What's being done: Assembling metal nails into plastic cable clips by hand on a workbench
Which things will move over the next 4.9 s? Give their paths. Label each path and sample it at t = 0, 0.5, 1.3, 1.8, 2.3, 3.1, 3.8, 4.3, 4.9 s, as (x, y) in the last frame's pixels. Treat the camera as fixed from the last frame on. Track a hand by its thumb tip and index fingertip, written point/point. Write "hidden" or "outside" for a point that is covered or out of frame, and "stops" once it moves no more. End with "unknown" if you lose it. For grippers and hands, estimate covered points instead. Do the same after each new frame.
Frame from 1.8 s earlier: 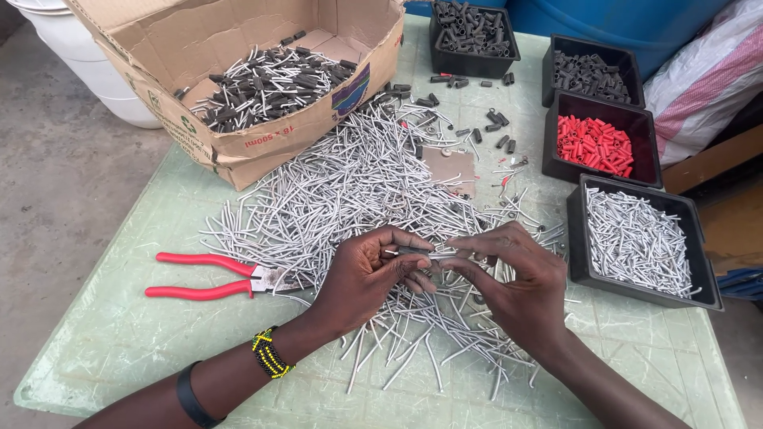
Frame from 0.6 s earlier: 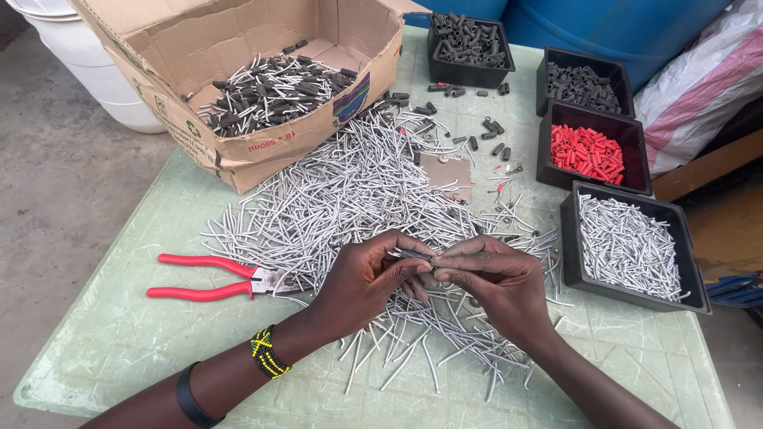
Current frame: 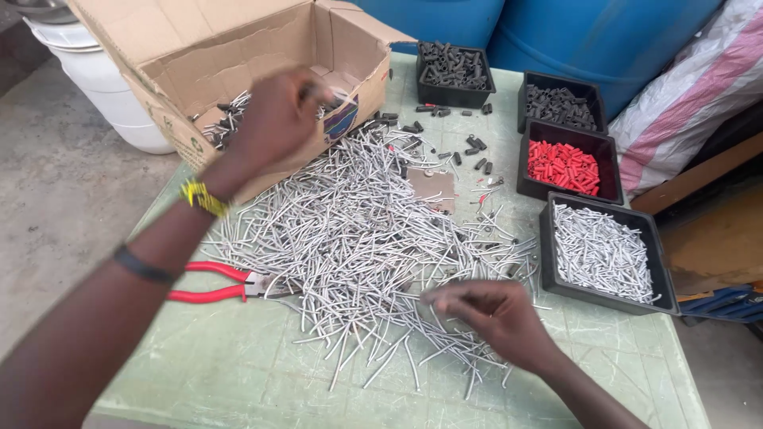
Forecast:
black plastic clip: hidden hidden hidden (385, 218) (388, 223) (395, 226) (402, 239) hidden hidden
silver metal nail: hidden hidden hidden hidden (418, 223) (418, 230) (416, 239) hidden hidden
left hand: (327, 91)/(331, 99) (361, 68)/(366, 68) (441, 115)/(456, 112) (387, 222)/(388, 217) (394, 229)/(393, 215) (396, 228)/(403, 222) (397, 241)/(405, 236) (279, 103)/(291, 89) (462, 152)/(464, 159)
right hand: (438, 306)/(426, 302) (429, 341)/(420, 330) (405, 345)/(394, 302) (431, 247)/(426, 238) (425, 232)/(425, 219) (423, 239)/(423, 232) (415, 246)/(424, 213) (431, 284)/(427, 246) (416, 276)/(410, 252)

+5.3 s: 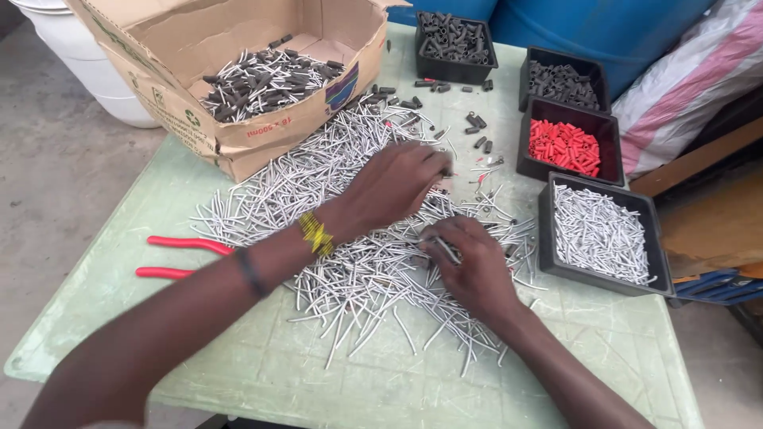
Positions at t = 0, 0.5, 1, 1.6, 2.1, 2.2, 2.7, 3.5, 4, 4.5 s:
black plastic clip: (446, 172) (399, 212) (400, 209) (408, 217) (409, 226) (412, 228) (415, 236) (404, 219) (413, 224) hidden
silver metal nail: (446, 249) (422, 221) (444, 212) (429, 220) (427, 232) (429, 233) (437, 238) (428, 224) (431, 228) (345, 8)
left hand: (437, 178)/(445, 166) (397, 220)/(403, 208) (398, 214)/(404, 205) (404, 222)/(412, 216) (395, 227)/(412, 225) (399, 230)/(416, 228) (392, 238)/(419, 232) (401, 215)/(410, 211) (407, 232)/(418, 226) (290, 26)/(307, 27)
right hand: (424, 246)/(422, 235) (439, 220)/(440, 218) (456, 208)/(462, 207) (435, 225)/(435, 223) (438, 237)/(426, 223) (440, 238)/(427, 218) (441, 250)/(436, 214) (440, 235)/(437, 221) (436, 238)/(431, 217) (446, 250)/(453, 223)

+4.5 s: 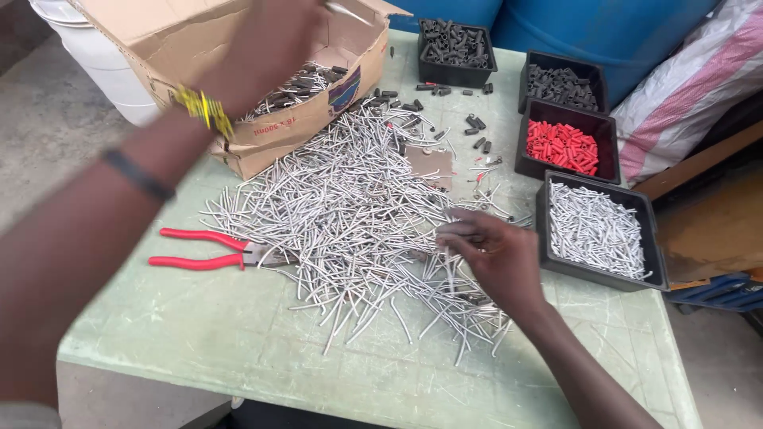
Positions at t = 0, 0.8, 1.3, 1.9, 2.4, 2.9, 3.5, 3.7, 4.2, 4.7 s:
black plastic clip: hidden hidden hidden (402, 195) (402, 202) (406, 205) (411, 212) (412, 211) (407, 210) (404, 214)
silver metal nail: hidden hidden hidden (457, 213) (460, 220) (453, 222) (448, 231) (459, 238) (455, 233) (475, 228)
left hand: (294, 30)/(310, 30) (418, 98)/(417, 101) (414, 119)/(424, 104) (388, 207)/(404, 195) (400, 203)/(409, 197) (410, 209)/(414, 199) (412, 219)/(417, 209) (419, 220)/(422, 204) (418, 219)/(425, 203) (415, 217)/(421, 217)
right hand: (439, 240)/(445, 213) (424, 246)/(419, 244) (409, 261)/(406, 237) (435, 210)/(429, 204) (443, 213)/(440, 212) (446, 209)/(434, 207) (457, 221)/(431, 216) (458, 228)/(432, 222) (436, 228)/(424, 210) (437, 227)/(434, 211)

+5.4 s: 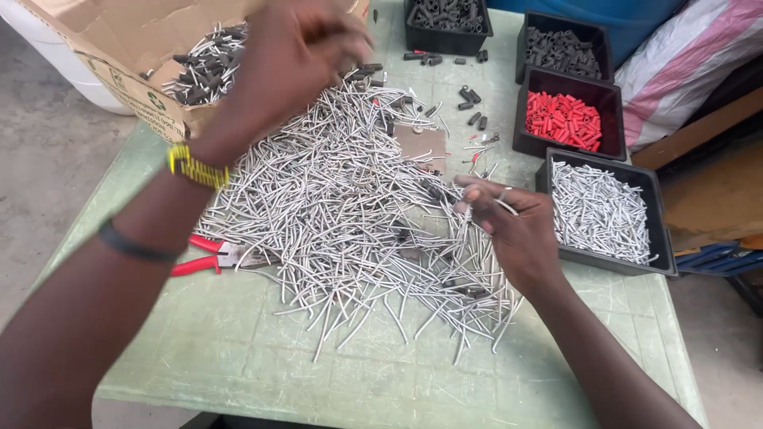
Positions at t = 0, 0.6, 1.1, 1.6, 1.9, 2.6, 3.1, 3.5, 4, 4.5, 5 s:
silver metal nail: (504, 205) (431, 208) (440, 207) (439, 208) (463, 196) (444, 199) (431, 203) (431, 204) (425, 208) hidden hidden
left hand: (366, 46)/(373, 48) (400, 193)/(398, 173) (384, 188)/(383, 183) (383, 200)/(381, 188) (381, 202)/(382, 190) (416, 196)/(417, 183) (418, 202)/(424, 192) (419, 209)/(424, 199) (420, 209)/(424, 195) (218, 9)/(217, 11) (428, 198)/(434, 192)
right hand: (466, 191)/(457, 199) (434, 220)/(431, 201) (436, 220)/(429, 183) (446, 210)/(446, 182) (451, 203)/(455, 190) (445, 205)/(448, 195) (442, 206)/(446, 211) (442, 207)/(435, 201) (435, 210)/(429, 204) (485, 184)/(481, 169) (457, 200)/(450, 183)

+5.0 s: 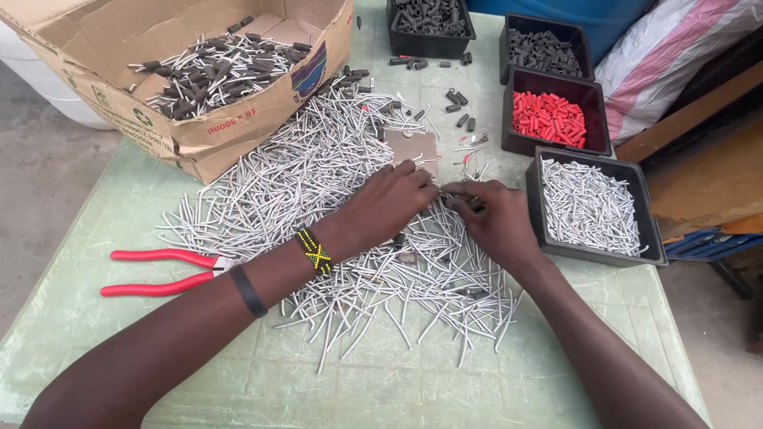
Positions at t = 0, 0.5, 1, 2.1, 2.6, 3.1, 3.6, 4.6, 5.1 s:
black plastic clip: hidden (407, 188) (398, 186) (399, 183) (407, 197) (408, 201) (412, 201) (340, 84) hidden
left hand: (422, 203)/(428, 197) (402, 196)/(405, 187) (393, 193)/(401, 175) (403, 187)/(408, 172) (408, 200)/(413, 183) (411, 207)/(416, 193) (407, 202)/(420, 193) (352, 104)/(346, 99) (338, 64)/(362, 61)
right hand: (451, 204)/(443, 188) (439, 206)/(432, 200) (427, 206)/(428, 203) (444, 195)/(443, 194) (434, 205)/(429, 200) (430, 214)/(427, 204) (433, 209)/(438, 202) (455, 206)/(464, 194) (434, 257)/(419, 254)

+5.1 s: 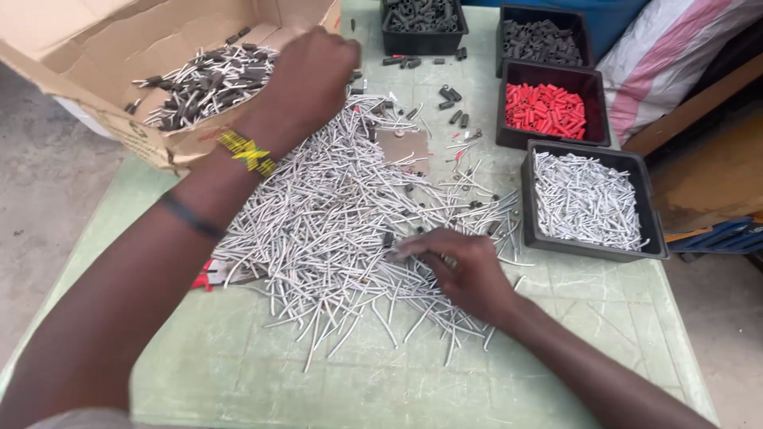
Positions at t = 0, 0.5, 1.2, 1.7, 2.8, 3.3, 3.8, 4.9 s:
black plastic clip: hidden hidden (356, 191) (348, 193) (360, 203) (362, 205) (360, 208) (364, 211)
left hand: (319, 71)/(342, 66) (383, 61)/(394, 57) (355, 195)/(358, 182) (343, 197)/(346, 187) (354, 203)/(359, 197) (359, 210)/(361, 197) (358, 215)/(363, 200) (355, 210)/(367, 201)
right hand: (414, 258)/(396, 255) (406, 255)/(388, 232) (388, 242)/(378, 221) (364, 245)/(365, 227) (408, 211)/(406, 201) (405, 209)/(407, 203) (401, 214)/(400, 210) (405, 207)/(393, 194)

